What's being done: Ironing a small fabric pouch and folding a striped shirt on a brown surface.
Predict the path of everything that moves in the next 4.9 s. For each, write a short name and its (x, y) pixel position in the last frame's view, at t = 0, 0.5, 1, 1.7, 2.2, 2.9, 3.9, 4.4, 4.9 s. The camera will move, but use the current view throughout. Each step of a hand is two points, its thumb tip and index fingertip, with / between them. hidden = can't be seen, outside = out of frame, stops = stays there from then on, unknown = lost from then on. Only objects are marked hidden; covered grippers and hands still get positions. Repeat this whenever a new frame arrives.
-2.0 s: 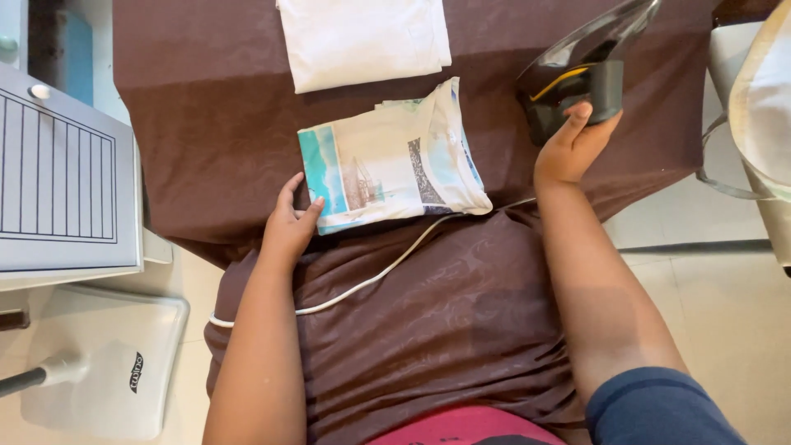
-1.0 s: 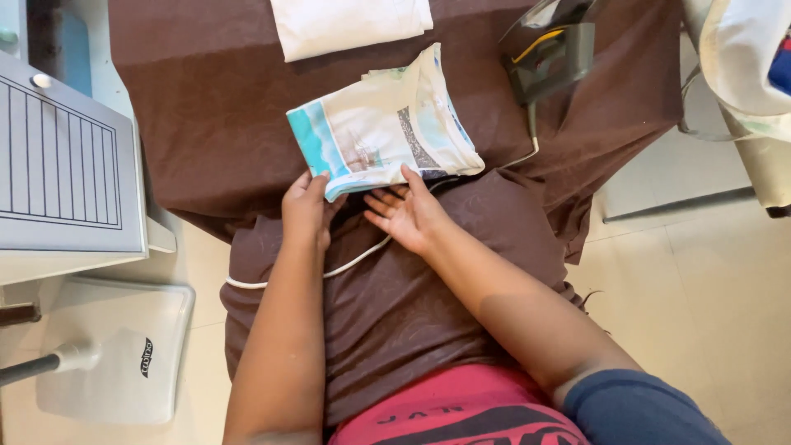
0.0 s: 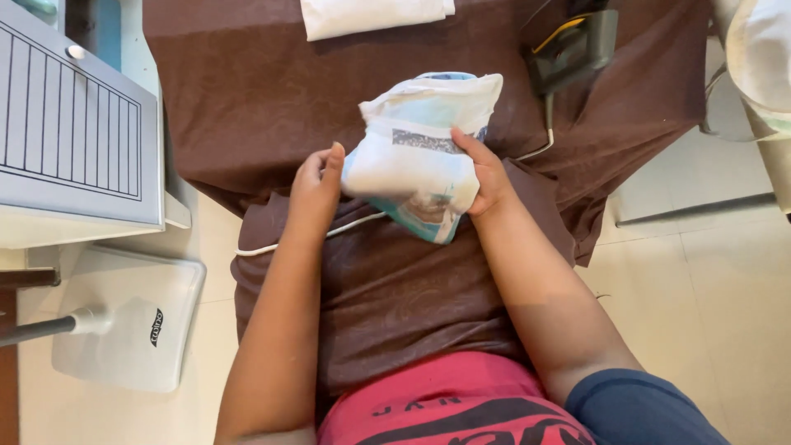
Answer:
folded white shirt with turquoise print: (420, 155) (382, 116) outside outside outside stops
white shirt with navy stripes: hidden hidden hidden hidden hidden hidden outside (786, 89) (504, 123)
left hand: (340, 146)/(340, 153) (339, 104)/(308, 64) outside (337, 7)/outside (444, 87)/(419, 52) (693, 99)/(728, 74) outside outside (467, 35)/(542, 16)
right hand: (451, 128)/(426, 135) (421, 93)/(408, 89) outside (384, 23)/outside (461, 103)/(457, 70) outside outside (775, 186)/(763, 173) (535, 154)/(501, 145)

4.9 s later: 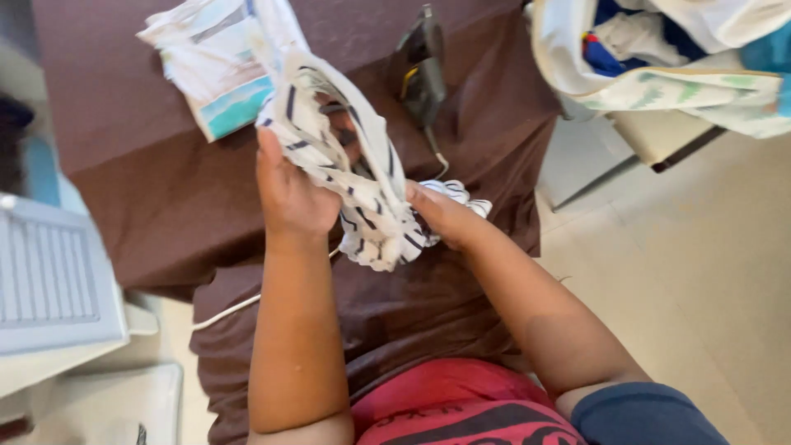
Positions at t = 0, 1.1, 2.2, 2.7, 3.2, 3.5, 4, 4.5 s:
white shirt with navy stripes: (352, 173) (258, 182) (247, 194) (247, 189) (248, 187) (259, 188) (270, 184) (293, 185)
left hand: (260, 130)/(324, 97) (230, 221)/(246, 230) (314, 231)/(306, 215) (281, 211)/(291, 206) (275, 214)/(288, 215) (308, 223)/(316, 225) (266, 217)/(257, 217) (268, 203)/(213, 186)
right hand: (402, 186)/(381, 184) (348, 193)/(356, 162) (319, 218)/(310, 210) (324, 209)/(316, 200) (330, 210)/(313, 189) (327, 181)/(354, 148) (361, 171)/(346, 175) (340, 181)/(328, 177)

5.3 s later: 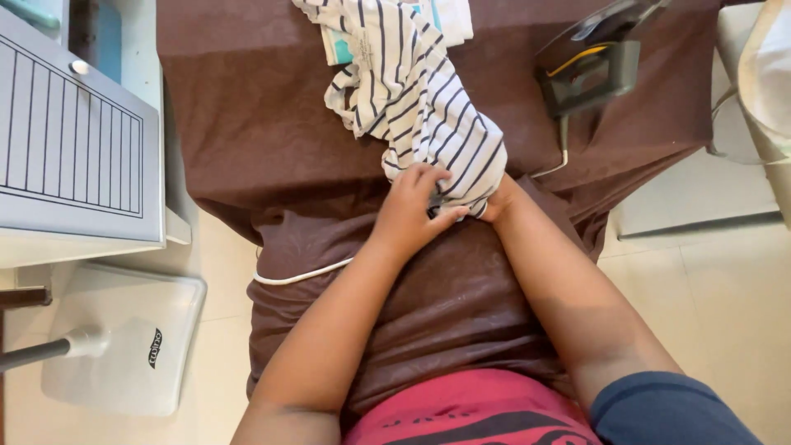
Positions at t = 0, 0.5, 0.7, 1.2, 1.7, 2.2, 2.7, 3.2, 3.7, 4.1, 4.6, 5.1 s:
white shirt with navy stripes: (414, 109) (429, 123) (435, 134) (428, 129) (412, 146) (400, 164) (435, 162) (406, 180) (392, 185) (420, 182) (421, 192) (427, 185)
left hand: (455, 206)/(443, 174) (451, 199)/(448, 184) (489, 242)/(481, 228) (462, 204)/(458, 208) (429, 207)/(424, 207) (390, 219)/(383, 215) (375, 219)/(363, 211) (363, 207)/(348, 194) (344, 207)/(323, 190) (345, 207)/(321, 188) (338, 201)/(308, 178) (365, 145)/(327, 111)
right hand: (470, 152)/(463, 137) (514, 195)/(516, 174) (519, 195)/(526, 174) (535, 202)/(555, 176) (538, 204)/(570, 177) (543, 187)/(588, 161) (496, 121)/(548, 87) (491, 128)/(515, 89) (413, 177)/(414, 131) (443, 152)/(442, 117) (488, 138)/(479, 112) (516, 147)/(496, 109)

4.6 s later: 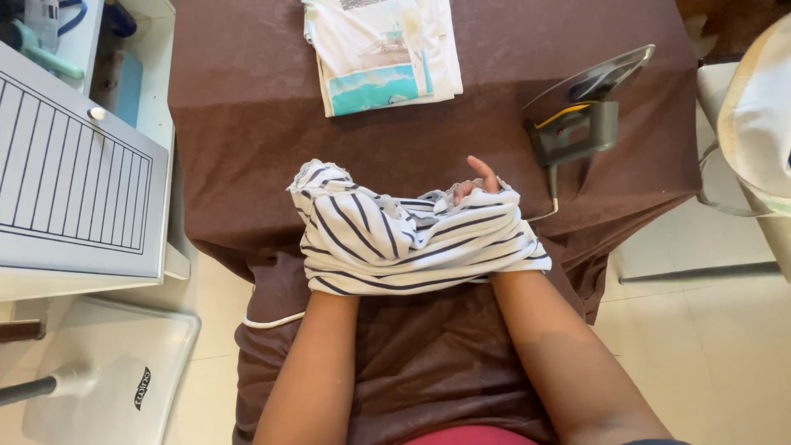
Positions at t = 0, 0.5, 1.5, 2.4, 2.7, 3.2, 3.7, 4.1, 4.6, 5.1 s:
white shirt with navy stripes: (414, 237) (418, 231) (436, 248) (412, 223) (395, 211) (383, 187) (403, 224) (410, 223) (413, 221) (407, 225)
left hand: (331, 245)/(303, 222) (358, 192)/(322, 160) (403, 274)/(412, 259) (309, 185)/(323, 190) (257, 189)/(267, 168) (240, 153)/(215, 111) (351, 230)/(323, 183) (385, 229)/(373, 193) (398, 232)/(400, 207) (357, 218)/(344, 182)
right hand: (480, 185)/(471, 161) (507, 196)/(487, 158) (450, 208)/(437, 210) (479, 188)/(475, 157) (499, 186)/(481, 162) (534, 146)/(529, 114) (469, 199)/(475, 194) (467, 196)/(464, 199) (439, 218)/(468, 184) (474, 200)/(486, 195)

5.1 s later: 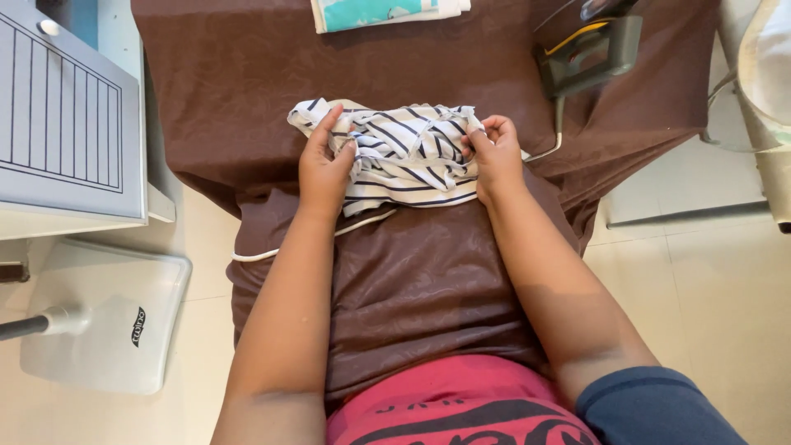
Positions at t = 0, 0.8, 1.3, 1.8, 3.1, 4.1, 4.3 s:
left hand: (349, 143)/(335, 102) (187, 126)/(163, 109) (307, 142)/(278, 94) (325, 157)/(242, 96) (293, 125)/(306, 144) (248, 126)/(244, 124) (244, 131)/(234, 119)
right hand: (472, 127)/(485, 123) (523, 103)/(509, 107) (512, 117)/(505, 115) (499, 120)/(497, 127) (514, 111)/(504, 119) (524, 111)/(508, 119) (544, 105)/(519, 103)

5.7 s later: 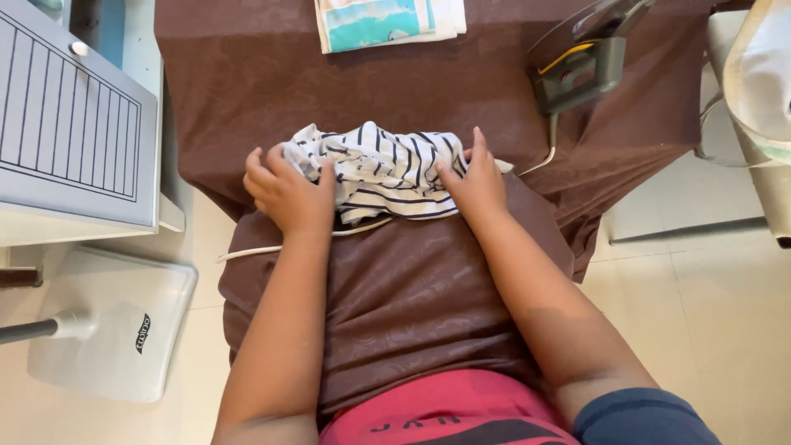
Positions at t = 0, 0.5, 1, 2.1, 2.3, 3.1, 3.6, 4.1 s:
white shirt with navy stripes: (386, 171) (420, 177) (393, 130) (375, 115) (375, 117) (376, 127) (375, 120) (389, 133)
left hand: (331, 166)/(284, 152) (331, 166)/(337, 153) (235, 83)/(228, 65) (361, 177)/(336, 143) (363, 195)/(319, 143) (322, 145)/(313, 147) (394, 189)/(403, 160) (378, 189)/(349, 141)
right hand: (440, 169)/(471, 133) (531, 144)/(520, 138) (555, 58)/(576, 20) (542, 118)/(524, 110) (492, 122)/(492, 120) (486, 134)/(485, 117) (418, 192)/(419, 140) (470, 142)/(461, 135)

